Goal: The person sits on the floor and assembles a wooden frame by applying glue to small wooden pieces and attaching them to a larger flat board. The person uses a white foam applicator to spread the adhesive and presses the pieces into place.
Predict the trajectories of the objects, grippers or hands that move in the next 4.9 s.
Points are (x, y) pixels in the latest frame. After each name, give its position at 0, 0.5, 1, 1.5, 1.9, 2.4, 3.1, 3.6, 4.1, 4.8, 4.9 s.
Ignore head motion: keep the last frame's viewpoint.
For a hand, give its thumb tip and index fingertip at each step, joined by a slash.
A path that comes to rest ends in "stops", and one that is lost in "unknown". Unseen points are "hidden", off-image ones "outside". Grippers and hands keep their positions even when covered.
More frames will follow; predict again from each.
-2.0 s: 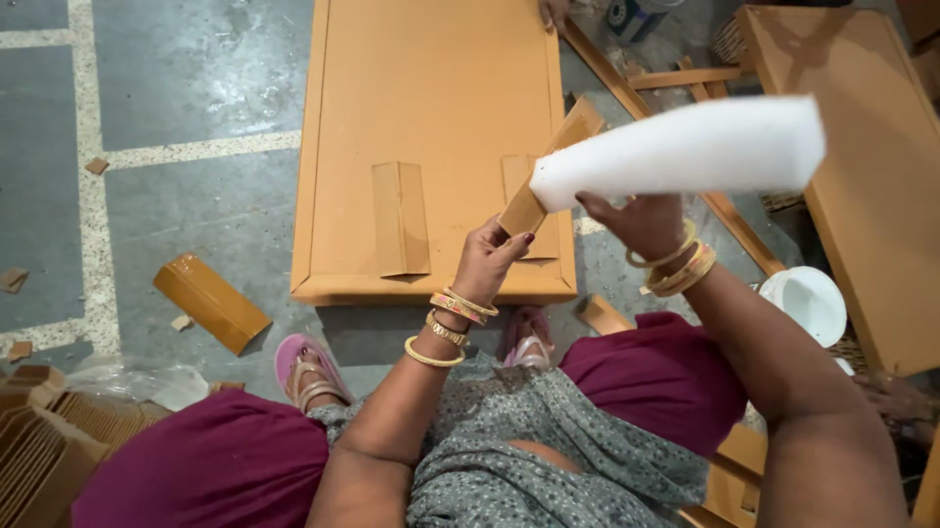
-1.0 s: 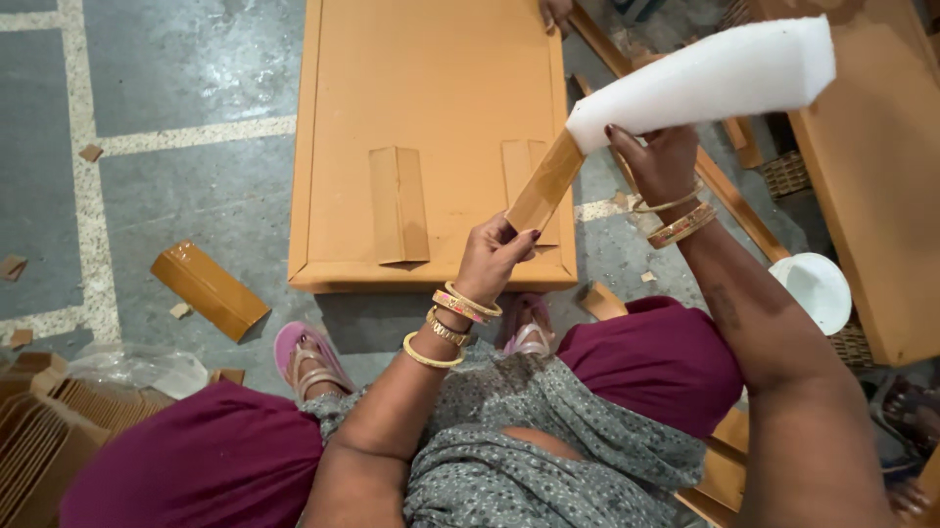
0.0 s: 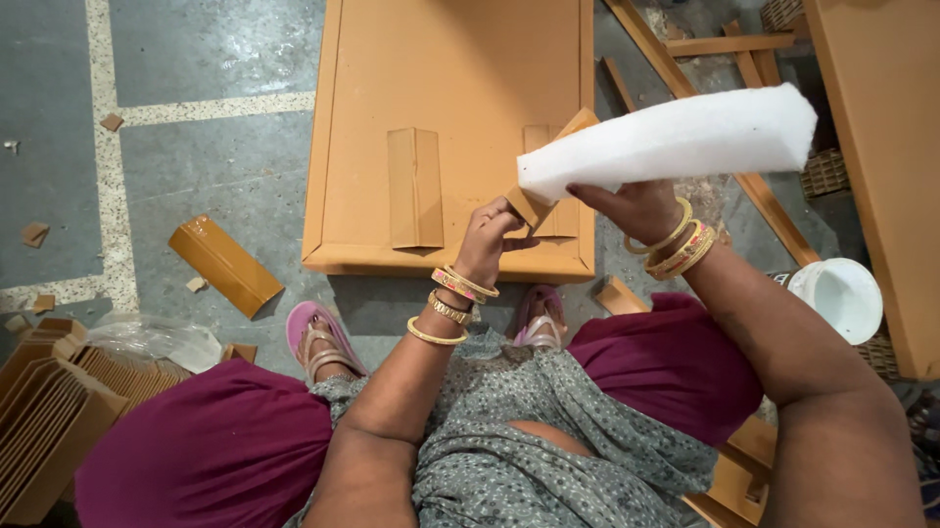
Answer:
white foam applicator strip: (668, 142) (649, 185) (638, 210) (607, 244) (644, 201) (628, 188) (716, 87) (614, 215) (659, 187) (784, 98) (789, 88)
folded brown corner piece: (546, 183) (556, 163) (549, 167) (538, 145) (518, 138) (528, 149) (541, 164) (512, 135) (548, 169) (563, 174) (564, 167)
left hand: (514, 215)/(535, 205) (478, 188)/(528, 198) (482, 191)/(506, 198) (473, 192)/(486, 194) (463, 190)/(483, 182) (468, 197)/(485, 194) (471, 204)/(491, 198) (463, 196)/(477, 192) (488, 209)/(507, 209) (507, 220)/(530, 218) (508, 222)/(527, 222)
right hand: (571, 191)/(579, 161) (561, 216)/(557, 193) (581, 218)/(563, 203) (577, 196)/(584, 187) (551, 195)/(552, 172) (572, 167)/(579, 140) (622, 122)/(635, 102) (534, 221)/(542, 193) (611, 163)/(627, 154) (677, 111)/(704, 99) (679, 110)/(710, 97)

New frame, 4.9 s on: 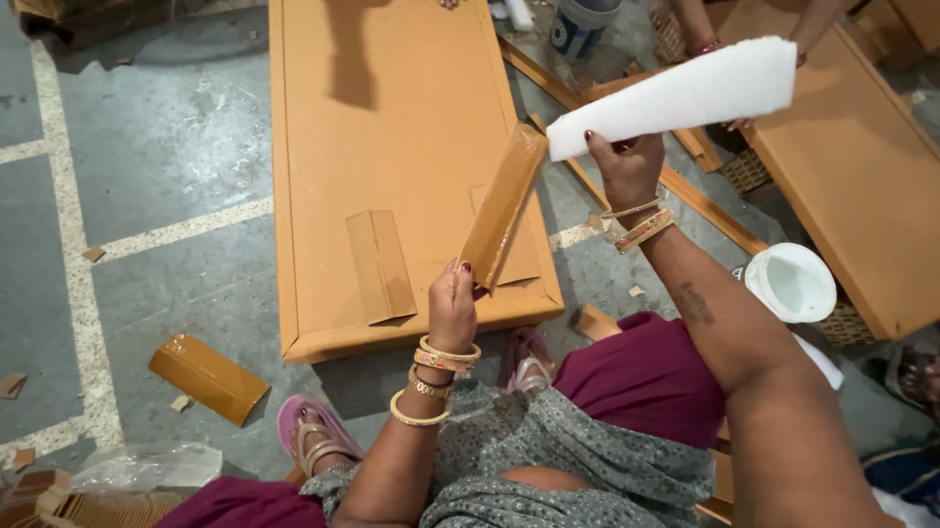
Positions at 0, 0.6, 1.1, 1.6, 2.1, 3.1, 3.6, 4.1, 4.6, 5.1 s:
white foam applicator strip: (673, 98) (671, 95) (650, 107) (588, 223) (637, 99) (511, 206) (562, 188) (677, 145) (906, 227) (800, 292)
folded brown corner piece: (502, 207) (515, 213) (522, 227) (504, 211) (506, 217) (468, 268) (434, 224) (419, 213) stops
folded brown corner piece: (514, 246) (514, 246) (514, 246) (514, 246) (514, 246) (514, 246) (514, 246) (514, 246) (514, 246) (636, 178)
left hand: (464, 267)/(482, 263) (489, 274)/(497, 254) (491, 277)/(499, 261) (472, 269)/(483, 257) (460, 265)/(477, 262) (432, 258)/(450, 260) (395, 268)/(407, 262) (451, 267)/(471, 273) (444, 273)/(452, 273) (418, 254)/(428, 259)
right hand: (588, 136)/(611, 119) (585, 129)/(612, 113) (568, 146)/(580, 133) (512, 244)/(514, 218) (575, 124)/(585, 107) (478, 256)/(468, 233) (512, 234)/(506, 211) (630, 179)/(638, 162) (822, 234)/(862, 235) (764, 295)/(798, 286)

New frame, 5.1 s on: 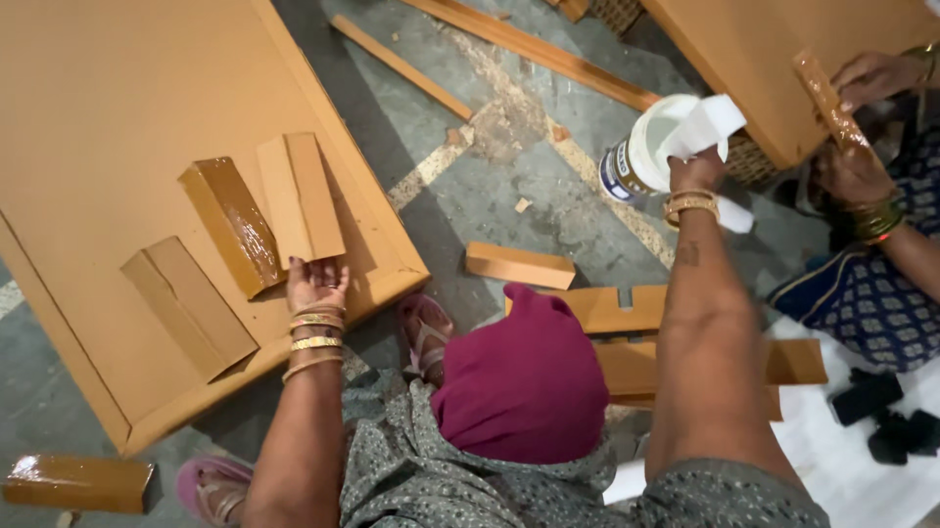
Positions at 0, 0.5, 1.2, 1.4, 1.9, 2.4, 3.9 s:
white foam applicator strip: (698, 129) (745, 137) (608, 61) outside (343, 32) (347, 145) (416, 55)
folded brown corner piece: (301, 198) (294, 202) (286, 266) (151, 320) (57, 413) (32, 423) (71, 413)
left hand: (290, 258)/(305, 257) (266, 274)/(264, 265) (329, 245)/(325, 245) (315, 259)/(313, 259) (285, 277)/(287, 262) (271, 281)/(272, 260) (287, 274)/(284, 260)
right hand: (663, 146)/(695, 123) (716, 124)/(707, 129) (606, 80)/(598, 76) (495, 48)/(489, 37) (322, 149)/(315, 101) (303, 179)/(288, 166) (351, 120)/(352, 97)

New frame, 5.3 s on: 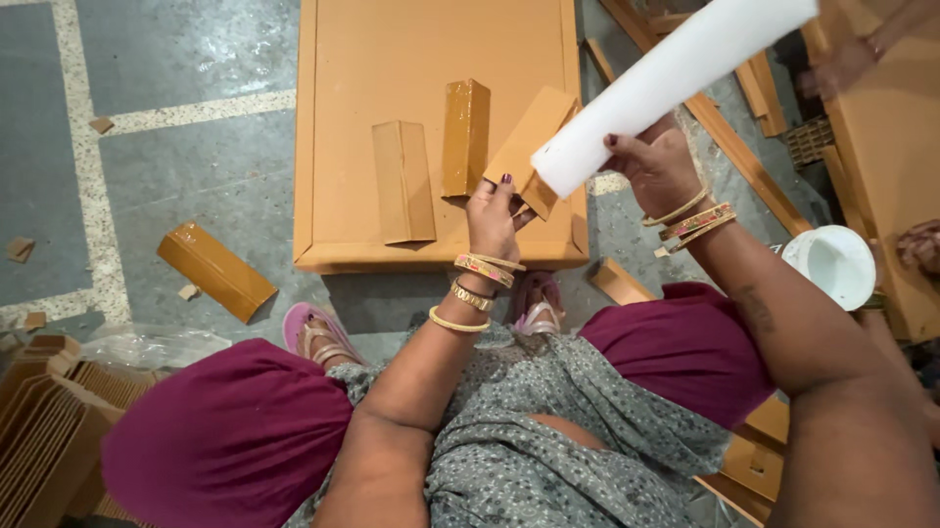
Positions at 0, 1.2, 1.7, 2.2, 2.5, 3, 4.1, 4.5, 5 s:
white foam applicator strip: (668, 81) outside (632, 107) (654, 29) outside (628, 83) (686, 34) (655, 52) (641, 12)
folded brown corner piece: (529, 150) (514, 79) (503, 68) (517, 119) (523, 124) (505, 140) (515, 140) (498, 127) (492, 119)
left hand: (507, 176)/(516, 170) (492, 120)/(496, 91) (499, 153)/(485, 101) (490, 172)/(478, 114) (496, 185)/(484, 121) (488, 180)/(481, 129) (475, 178)/(459, 122) (467, 175)/(447, 120) (470, 171)/(449, 115)
right hand: (606, 139)/(617, 104) (546, 69)/(559, 60) (515, 132)/(532, 88) (574, 58)/(593, 32) (601, 38)/(623, 23) (516, 126)/(531, 102) (585, 79)/(596, 68) (566, 102)/(578, 79) (552, 95)/(563, 79)

